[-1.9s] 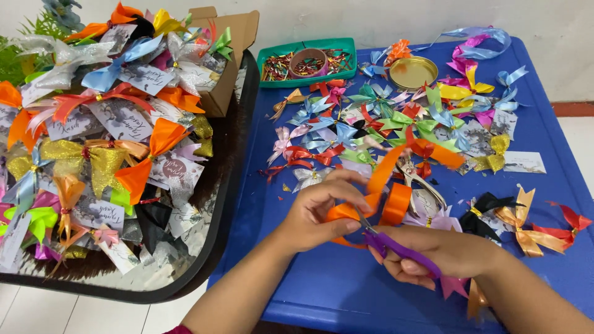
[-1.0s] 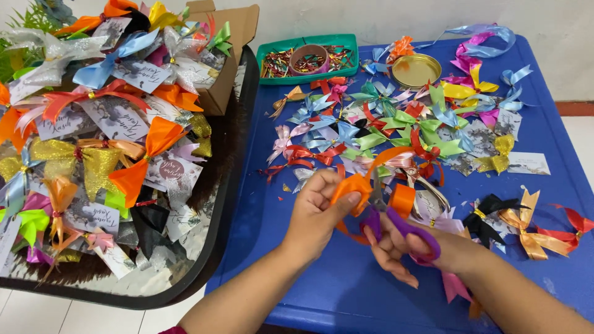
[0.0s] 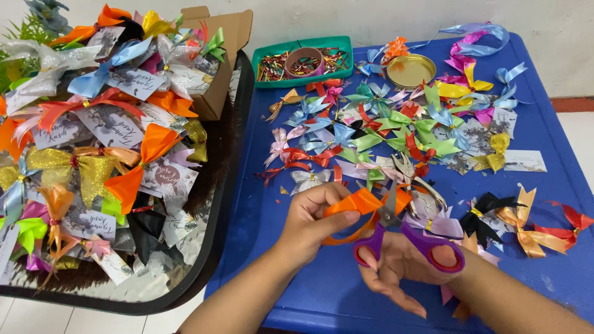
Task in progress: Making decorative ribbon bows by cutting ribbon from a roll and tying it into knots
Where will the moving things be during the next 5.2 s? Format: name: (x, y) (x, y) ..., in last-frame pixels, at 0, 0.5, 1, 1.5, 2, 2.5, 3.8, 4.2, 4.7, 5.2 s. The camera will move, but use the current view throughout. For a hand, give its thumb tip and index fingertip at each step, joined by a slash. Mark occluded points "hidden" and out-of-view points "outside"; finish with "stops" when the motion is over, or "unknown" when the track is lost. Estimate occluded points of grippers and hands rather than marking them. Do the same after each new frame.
purple-handled scissors: (394, 227) (392, 236) (398, 228) (387, 235) (387, 236) (390, 237) (433, 157) (448, 174) (440, 169) (440, 169)
orange ribbon strip: (351, 208) (352, 215) (354, 209) (349, 208) (352, 210) (352, 211) (327, 184) (327, 180) (380, 199) (557, 102)
left hand: (356, 215)/(335, 219) (357, 221)/(338, 226) (359, 219)/(340, 224) (354, 216)/(334, 223) (355, 221)/(335, 225) (355, 223)/(329, 226) (332, 180)/(334, 186) (326, 175)/(341, 169) (368, 209)/(374, 213) (291, 154)/(287, 140)
right hand: (453, 246)/(375, 267) (456, 262)/(376, 272) (452, 252)/(378, 260) (427, 264)/(378, 274) (374, 247)/(382, 275) (429, 267)/(379, 266) (431, 181)/(459, 149) (448, 185)/(465, 181) (401, 188)/(397, 186) outside

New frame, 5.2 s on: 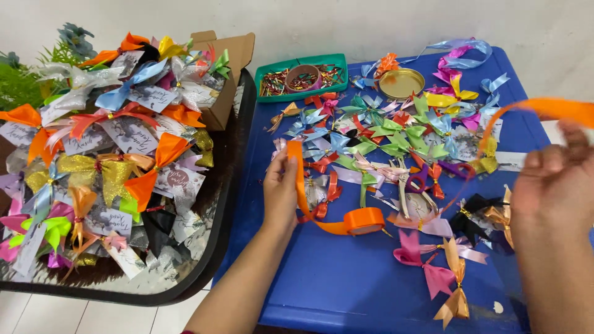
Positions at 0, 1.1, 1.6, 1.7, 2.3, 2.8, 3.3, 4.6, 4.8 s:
orange ribbon strip: (529, 106) (337, 160) (420, 133) (393, 148) (313, 198) (317, 166) (351, 179) (292, 222) (290, 221)
left hand: (292, 159)/(288, 147) (265, 153)/(278, 145) (298, 161)/(312, 165) (313, 169)/(330, 173) (284, 155)/(294, 147) (309, 183)/(317, 156) (345, 215)/(376, 186) (359, 206)/(360, 198) (352, 203)/(354, 206)
right hand: (587, 136)/(575, 131) (430, 164)/(435, 185) (481, 127)/(471, 129) (441, 149)/(431, 154) (379, 236)/(363, 228) (421, 177)/(445, 162) (382, 189)/(369, 176) (371, 207)/(366, 194) (373, 204)/(363, 201)

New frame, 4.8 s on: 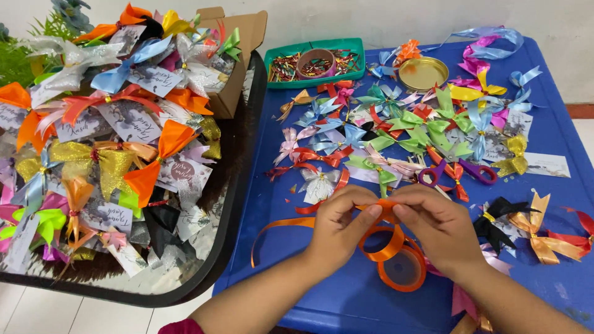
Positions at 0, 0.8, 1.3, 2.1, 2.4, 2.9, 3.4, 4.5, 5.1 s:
purple-handled scissors: (451, 168) (451, 168) (451, 168) (451, 168) (451, 169) (446, 169) (474, 184) (446, 192) (441, 206)
orange ribbon strip: (306, 223) (297, 224) (284, 234) (284, 245) (280, 245) (281, 245) (279, 244) (288, 243) (297, 240)
left hand: (378, 207)/(380, 210) (387, 218)/(384, 222) (385, 216)/(375, 217) (380, 209)/(379, 209) (378, 207)/(374, 206) (374, 204)/(378, 202) (378, 209)/(379, 209) (390, 223)/(385, 226) (397, 229)/(394, 225)
right hand: (398, 208)/(386, 203) (394, 213)/(387, 209) (394, 214)/(386, 208) (469, 185)/(485, 182) (458, 179)/(485, 170) (426, 180)/(468, 163) (475, 201)/(481, 172) (406, 220)/(414, 198) (406, 222)/(412, 205)

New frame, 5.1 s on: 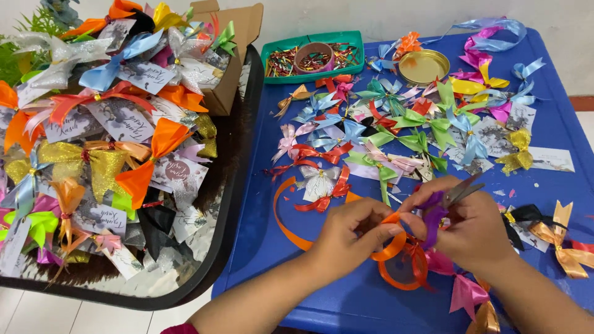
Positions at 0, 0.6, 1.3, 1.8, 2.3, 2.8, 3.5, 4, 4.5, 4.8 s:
purple-handled scissors: (442, 204) (401, 239) (388, 244) (385, 245) (383, 246) (381, 246) (401, 227) (427, 184) (423, 198) (446, 193)
orange ribbon strip: (295, 239) (292, 232) (294, 231) (294, 230) (293, 230) (293, 229) (293, 230) (343, 218) (308, 221) (313, 218)
left hand: (397, 227)/(394, 223) (363, 207)/(357, 225) (366, 213)/(362, 236) (364, 216)/(362, 236) (364, 218)/(359, 240) (365, 218)/(357, 238) (368, 213)/(367, 228) (328, 177)/(385, 188) (374, 253)/(391, 176) (391, 252)/(394, 180)
right hand: (406, 220)/(411, 202) (386, 265)/(375, 224) (383, 281)/(370, 252) (379, 284)/(367, 252) (380, 293)/(373, 262) (373, 289)/(379, 265) (391, 257)/(386, 239) (407, 200)/(391, 185) (385, 232)/(392, 201) (397, 212)/(407, 193)

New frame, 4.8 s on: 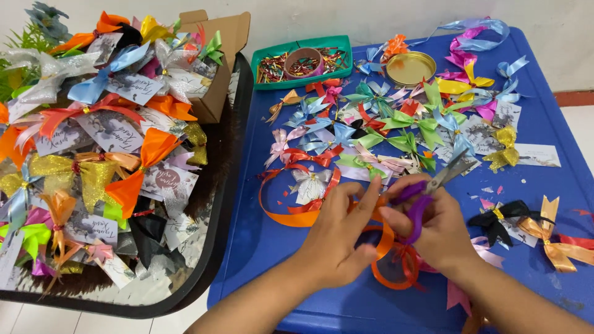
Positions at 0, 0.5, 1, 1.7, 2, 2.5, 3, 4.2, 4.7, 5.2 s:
purple-handled scissors: (428, 191) (452, 161) (519, 127) (551, 137) (483, 162) (410, 192) (410, 211) (384, 240) (409, 215) (438, 198)
orange ribbon strip: (302, 220) (362, 196) (379, 149) (362, 166) (370, 206) (395, 146) (417, 163) (425, 167) (439, 166) (475, 221)
left hand: (374, 250)/(378, 180) (362, 205)/(357, 209) (310, 164)/(304, 167) (288, 158)/(284, 153) (342, 187)/(335, 178) (364, 195)/(359, 188) (370, 209)/(374, 201) (365, 205)/(368, 203) (372, 213)/(370, 208) (375, 218)/(373, 218)
right hand: (385, 212)/(394, 192) (407, 186)/(419, 171) (473, 140)/(491, 127) (508, 130)/(545, 127) (420, 168)/(440, 161) (376, 202)/(391, 189) (381, 207)/(392, 194) (377, 210)/(378, 214) (375, 215)/(388, 202) (385, 215)/(405, 197)

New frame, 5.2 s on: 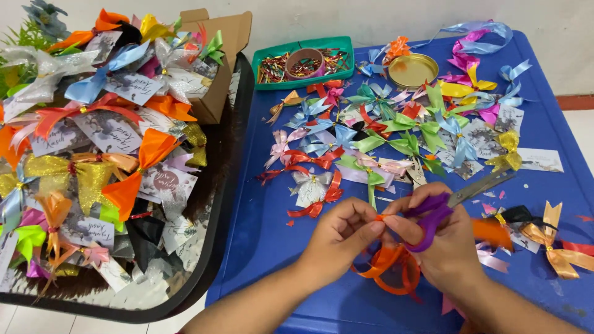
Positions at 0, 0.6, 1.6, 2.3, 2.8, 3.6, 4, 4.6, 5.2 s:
purple-handled scissors: (445, 206) (407, 214) (374, 237) (372, 237) (372, 240) (387, 230) (448, 161) (451, 169) (460, 173)
orange ribbon strip: (484, 230) (473, 250) (366, 251) (353, 267) (351, 268) (351, 266) (355, 259) (372, 247) (369, 226)
left hand: (381, 225)/(378, 225) (353, 204)/(356, 199) (358, 205)/(358, 207) (356, 208)/(355, 205) (356, 210)/(355, 208) (357, 209)/(356, 207) (331, 188)/(351, 196) (345, 196)/(341, 202) (386, 231)/(372, 196)
right hand: (391, 222)/(412, 204) (375, 233)/(380, 196) (358, 263)/(365, 251) (361, 268)/(370, 259) (365, 273)/(372, 265) (376, 252)/(381, 246) (446, 183)/(456, 146) (450, 186)/(462, 163) (396, 200)/(376, 222)

